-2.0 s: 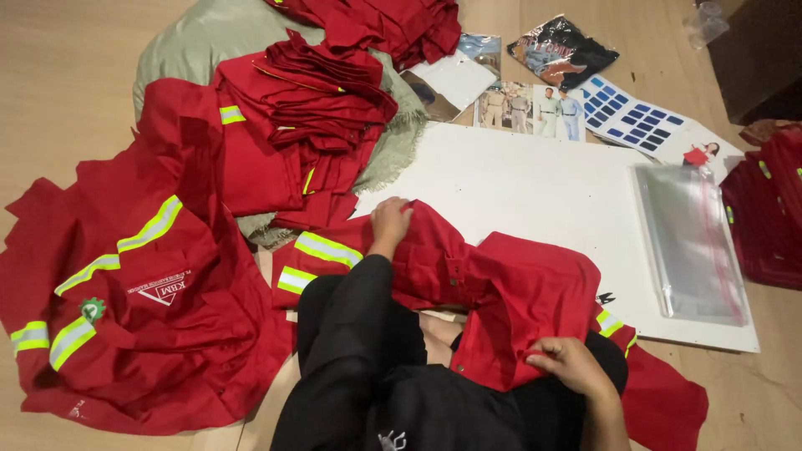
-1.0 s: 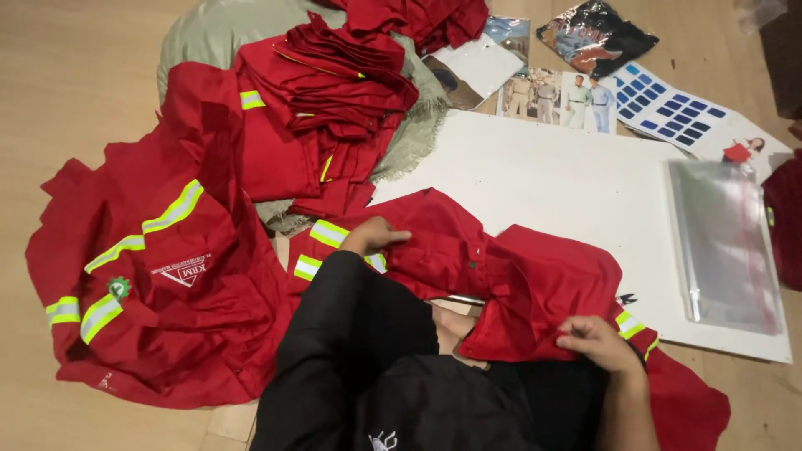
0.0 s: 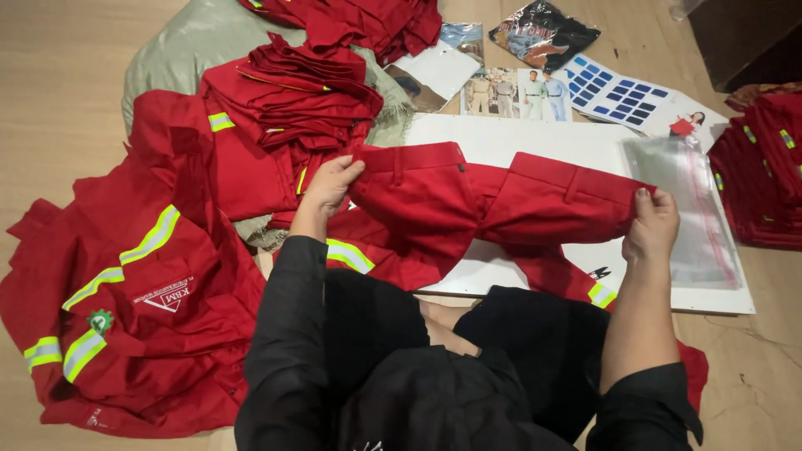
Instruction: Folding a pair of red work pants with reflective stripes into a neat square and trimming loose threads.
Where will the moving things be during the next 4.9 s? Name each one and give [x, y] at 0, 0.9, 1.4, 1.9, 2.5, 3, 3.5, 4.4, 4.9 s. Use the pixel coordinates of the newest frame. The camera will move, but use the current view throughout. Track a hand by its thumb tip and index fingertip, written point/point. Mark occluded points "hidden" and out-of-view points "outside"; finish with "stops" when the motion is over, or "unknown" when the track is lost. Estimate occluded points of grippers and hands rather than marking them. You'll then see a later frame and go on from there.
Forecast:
red work pants with reflective stripes: [486, 215] [501, 292] [480, 279] [479, 262] [474, 261] [475, 261] [474, 260] [452, 260] [454, 261]
left hand: [360, 166]/[368, 160] [497, 266]/[515, 265] [490, 243]/[503, 239] [468, 213]/[474, 208] [460, 205]/[460, 199] [458, 206]/[459, 200] [438, 230]/[439, 222] [416, 207]/[416, 197] [412, 213]/[411, 203]
right hand: [644, 193]/[645, 190] [591, 207]/[561, 229] [528, 202]/[509, 203] [493, 314]/[496, 295] [480, 331]/[485, 300] [477, 332]/[497, 324] [545, 273]/[562, 274] [505, 277]/[512, 274] [500, 262]/[511, 263]

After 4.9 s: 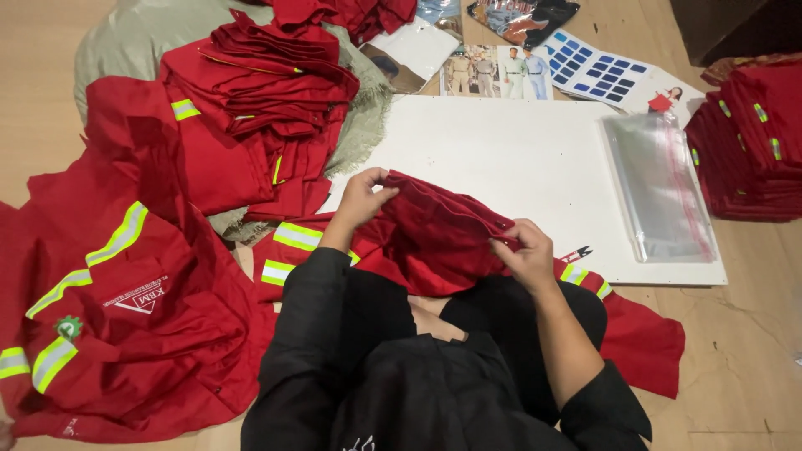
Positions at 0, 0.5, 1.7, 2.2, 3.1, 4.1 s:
red work pants with reflective stripes: [441, 241] [443, 249] [446, 248] [460, 224] [496, 249] [481, 218]
left hand: [396, 193]/[394, 183] [436, 232]/[431, 215] [401, 242]/[401, 246] [438, 188]/[378, 120] [496, 212]/[473, 224] [372, 211]/[374, 202]
right hand: [487, 239]/[498, 240] [486, 247]/[498, 245] [499, 247]/[502, 241] [522, 230]/[528, 218] [604, 225]/[611, 226] [637, 162]/[641, 165]

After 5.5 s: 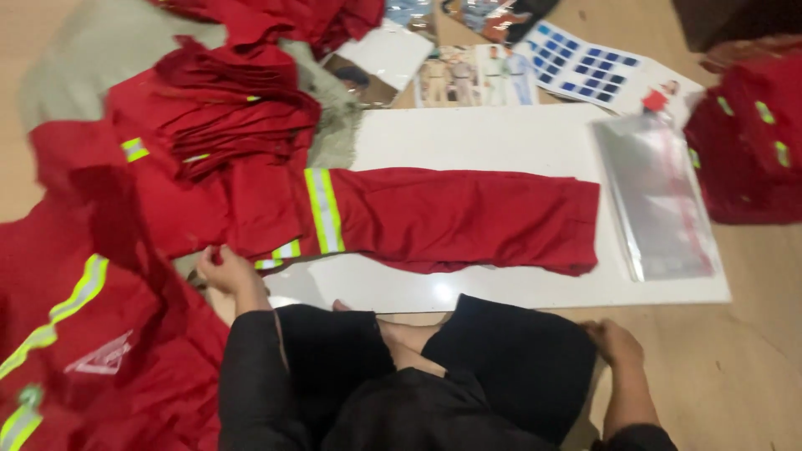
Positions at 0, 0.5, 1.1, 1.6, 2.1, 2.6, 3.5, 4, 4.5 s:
red work pants with reflective stripes: [432, 219] [430, 231] [486, 253] [488, 257] [458, 252] [459, 251] [461, 252] [470, 281] [467, 297]
left hand: [221, 245]/[206, 246] [252, 256]/[237, 240] [264, 257]/[257, 260] [303, 260]/[313, 251] [246, 250]/[245, 246] [259, 251]/[252, 248] [215, 239]/[214, 254] [292, 273]/[291, 258] [247, 289]/[249, 267]
right hand: [584, 328]/[593, 330] [567, 267]/[581, 260] [601, 230]/[632, 222] [431, 290]/[418, 259] [481, 235]/[479, 230] [493, 226]/[492, 217] [534, 206]/[533, 208] [544, 258]/[544, 271] [589, 276]/[586, 276]

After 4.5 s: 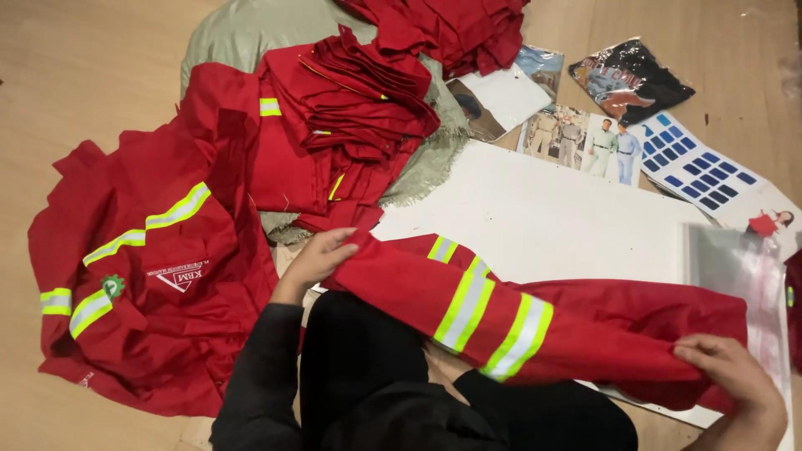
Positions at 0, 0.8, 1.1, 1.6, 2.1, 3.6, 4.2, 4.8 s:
red work pants with reflective stripes: [551, 328] [551, 315] [524, 303] [544, 316] [564, 311] [577, 308] [555, 284] [558, 295]
left hand: [352, 250]/[356, 232] [383, 227]/[376, 223] [361, 224]/[353, 224] [393, 228]/[384, 225] [349, 248]/[341, 251] [327, 254]/[326, 253] [348, 203]/[344, 190] [360, 234]/[361, 229]
right hand: [679, 351]/[673, 351] [499, 274]/[519, 255] [523, 288]/[548, 272] [468, 283]/[503, 253] [689, 255]/[676, 266] [500, 318]/[495, 282] [562, 268]/[559, 259] [512, 325]/[516, 312]

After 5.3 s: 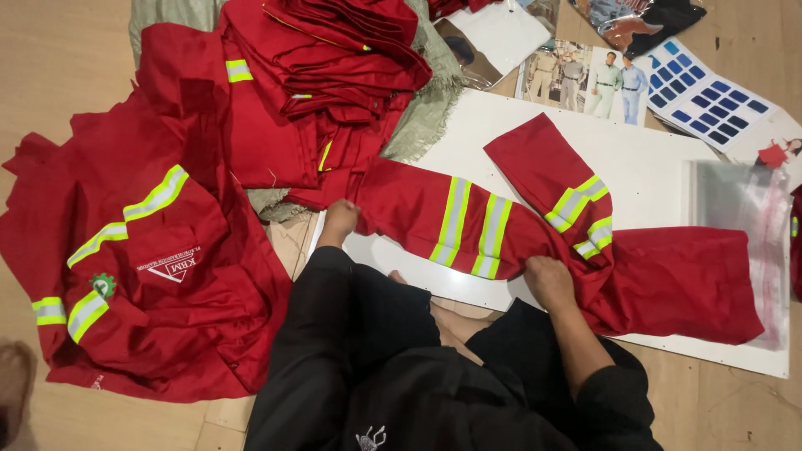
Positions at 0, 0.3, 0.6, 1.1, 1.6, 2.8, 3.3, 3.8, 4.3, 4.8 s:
red work pants with reflective stripes: [558, 251] [552, 251] [555, 258] [547, 258] [561, 241] [566, 245] [577, 263] [573, 216] [555, 247] [573, 254]
left hand: [358, 209]/[355, 211] [352, 203]/[349, 205] [351, 210]/[347, 202] [353, 209]/[341, 197] [337, 179]/[338, 160] [314, 187]/[317, 182] [324, 216]/[326, 211] [350, 155]/[356, 155] [357, 231]/[350, 224] [371, 244]/[375, 200]
right hand: [528, 270]/[530, 270] [520, 280]/[526, 275] [400, 242]/[400, 230] [406, 241]/[405, 251] [560, 273]/[565, 257] [562, 269]/[578, 258] [608, 299]/[615, 300] [631, 270]/[633, 272] [543, 291]/[546, 285] [498, 254]/[501, 242]

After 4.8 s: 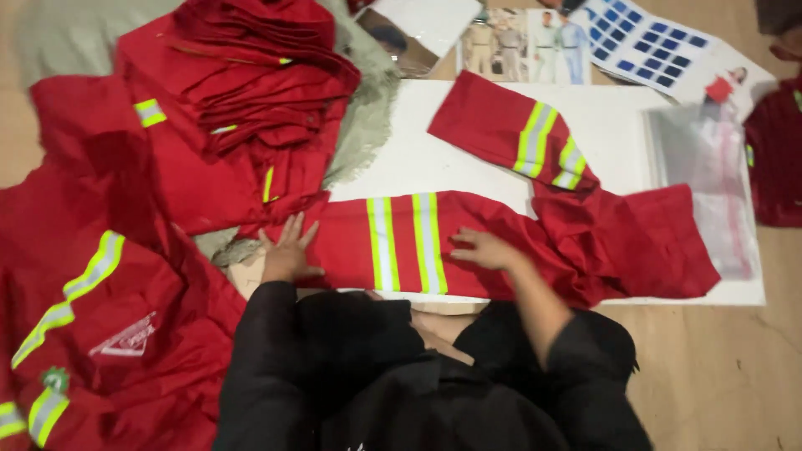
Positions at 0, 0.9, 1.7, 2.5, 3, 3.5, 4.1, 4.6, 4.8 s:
red work pants with reflective stripes: [526, 238] [514, 242] [571, 226] [594, 220] [580, 238] [571, 241] [577, 248] [569, 245] [569, 234]
left hand: [322, 273]/[316, 225] [368, 266]/[338, 225] [379, 216]/[355, 188] [448, 128]/[444, 119] [355, 185]/[355, 196] [378, 203]/[366, 198] [371, 224]/[343, 218] [348, 235]/[338, 223] [326, 234]/[333, 212]
right hand: [452, 256]/[455, 240] [670, 219]/[693, 223] [698, 233]/[721, 230] [694, 195]/[702, 187] [638, 286]/[645, 281] [663, 275]/[665, 276] [686, 307]/[690, 305] [690, 267]/[675, 258] [758, 280]/[749, 268]

